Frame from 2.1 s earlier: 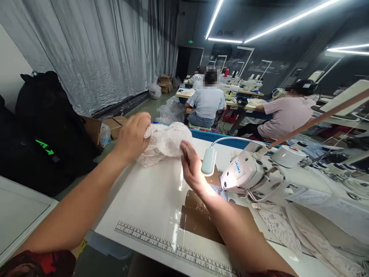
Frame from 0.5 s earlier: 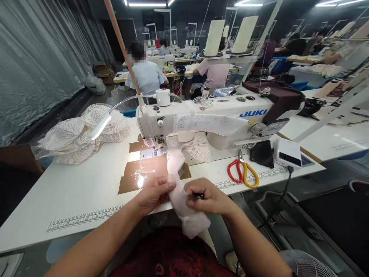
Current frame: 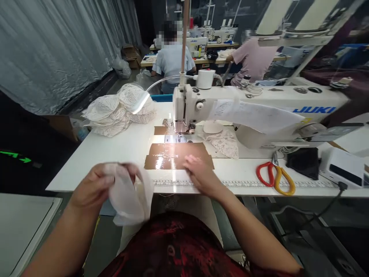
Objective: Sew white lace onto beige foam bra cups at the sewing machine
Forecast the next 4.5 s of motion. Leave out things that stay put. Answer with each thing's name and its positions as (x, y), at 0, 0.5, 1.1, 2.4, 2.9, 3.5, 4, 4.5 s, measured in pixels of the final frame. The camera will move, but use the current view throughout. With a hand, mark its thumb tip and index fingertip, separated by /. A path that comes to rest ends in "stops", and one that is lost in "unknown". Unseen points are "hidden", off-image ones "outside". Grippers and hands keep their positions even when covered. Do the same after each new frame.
beige foam bra cup with loose lace: (127, 202) (131, 196) (116, 181) (180, 174) (171, 189) (157, 209) (165, 203) (167, 200)
beige foam bra cup with loose lace: (144, 189) (148, 165) (154, 155) (103, 156) stops
black thread snips: (186, 179) (155, 171) (186, 163) (237, 165) stops
left hand: (117, 173)/(127, 175) (142, 185)/(151, 175) (126, 168)/(135, 161) (149, 172)/(152, 159) (177, 185)/(183, 164) (156, 219)/(172, 197) (153, 225)/(172, 198) (153, 208)/(159, 204)
right hand: (187, 171)/(180, 170) (152, 176)/(148, 172) (175, 168)/(173, 161) (181, 165)/(183, 157) unknown

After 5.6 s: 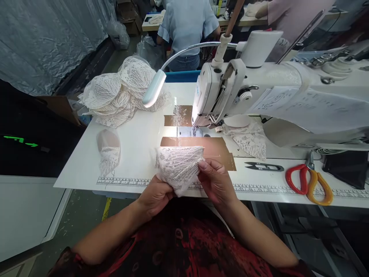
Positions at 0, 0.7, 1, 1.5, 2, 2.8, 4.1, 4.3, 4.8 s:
beige foam bra cup with loose lace: (180, 168) (176, 179) (175, 177) (179, 180) (178, 175) (179, 143) (178, 132) (177, 132) (166, 138)
left hand: (184, 188)/(186, 177) (176, 182)/(175, 179) (176, 173)/(177, 170) (181, 168)/(175, 172) (186, 159)/(182, 164) (197, 151)/(189, 157) (191, 136)/(195, 132) (189, 137)/(193, 130) (179, 142)/(176, 134)
right hand: (198, 162)/(197, 166) (181, 168)/(182, 172) (180, 164)/(182, 169) (182, 163)/(183, 168) (192, 158)/(192, 159) (200, 150)/(194, 153) (203, 145)/(193, 140) (203, 144)/(193, 141) (200, 141)/(194, 137)

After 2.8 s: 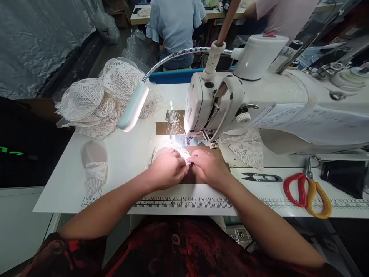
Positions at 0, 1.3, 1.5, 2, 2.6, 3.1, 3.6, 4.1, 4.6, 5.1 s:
beige foam bra cup with loose lace: (171, 158) (170, 144) (169, 144) (156, 153) (118, 179) (118, 179) (118, 179) (104, 171) (96, 168) (96, 168)
beige foam bra cup with loose lace: (95, 165) (95, 165) (95, 165) (95, 165) (116, 181) (146, 205) (155, 219) outside (166, 212) (176, 227)
left hand: (190, 167)/(183, 172) (183, 147)/(188, 141) (182, 148)/(186, 139) (171, 155)/(168, 144) unknown
right hand: (193, 163)/(187, 165) (197, 156)/(187, 150) (197, 155)/(187, 151) (194, 153)/(187, 147) (191, 159)/(185, 154) (144, 230)/(152, 222) (197, 191)/(191, 178) unknown

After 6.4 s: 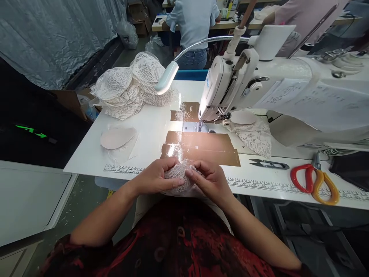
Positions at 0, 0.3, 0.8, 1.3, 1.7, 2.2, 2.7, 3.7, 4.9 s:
beige foam bra cup with loose lace: (182, 178) (183, 176) (187, 171) (167, 139) (182, 133) (185, 136) (185, 130) (185, 138) (187, 156)
left hand: (183, 180)/(181, 176) (186, 173)/(187, 169) (188, 155)/(188, 159) (157, 121)/(152, 128) (196, 137)/(194, 144) (201, 138)/(201, 140) (200, 131)/(201, 133) (186, 143)/(195, 143) (191, 141)/(189, 140)
right hand: (186, 171)/(186, 173) (190, 162)/(193, 169) (190, 154)/(190, 157) (211, 141)/(209, 142) (212, 135)/(207, 139) (209, 143)/(200, 142) (209, 139)/(200, 132) (209, 140)/(198, 137) (205, 146)/(197, 145)

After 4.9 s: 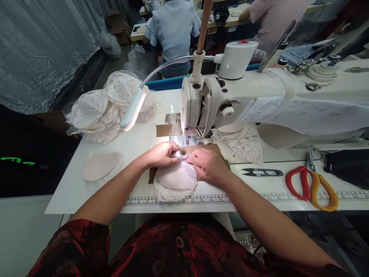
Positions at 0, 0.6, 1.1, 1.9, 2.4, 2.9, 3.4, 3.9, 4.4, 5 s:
beige foam bra cup with loose lace: (176, 177) (178, 177) (182, 175) (174, 166) (172, 160) (170, 160) (168, 160) (168, 160) (167, 159) (169, 150)
left hand: (178, 160)/(176, 160) (177, 159)/(164, 154) (183, 166)/(186, 163) (175, 154)/(187, 144) (181, 161)/(184, 159) (179, 161)/(178, 164) (181, 167)/(190, 164) (180, 167)/(187, 166) (178, 163)/(187, 154) (177, 152)/(187, 146)
right hand: (193, 163)/(185, 163) (192, 163)/(187, 164) (200, 158)/(193, 158) (196, 154)/(189, 151) (202, 156)/(194, 158) (198, 166)/(189, 165) (203, 171)/(191, 167) (202, 168)/(191, 164) (201, 167)/(192, 165) (197, 160)/(191, 158)

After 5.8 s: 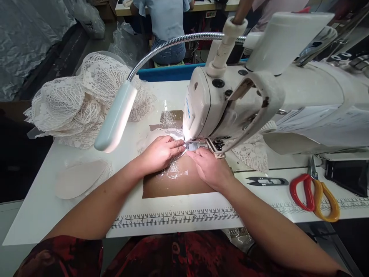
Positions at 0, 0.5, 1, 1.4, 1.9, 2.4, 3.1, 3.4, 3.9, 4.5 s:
beige foam bra cup with loose lace: (164, 148) (163, 147) (171, 168) (169, 167) (169, 159) (168, 154) stops
left hand: (174, 153)/(185, 148) (174, 152)/(183, 145) (181, 162)/(181, 159) (182, 164)/(187, 155) (179, 160)/(187, 154) (181, 160)/(188, 154) (182, 166)/(187, 157) (180, 166)/(188, 161) (183, 165)/(188, 156) (182, 164)/(179, 162)

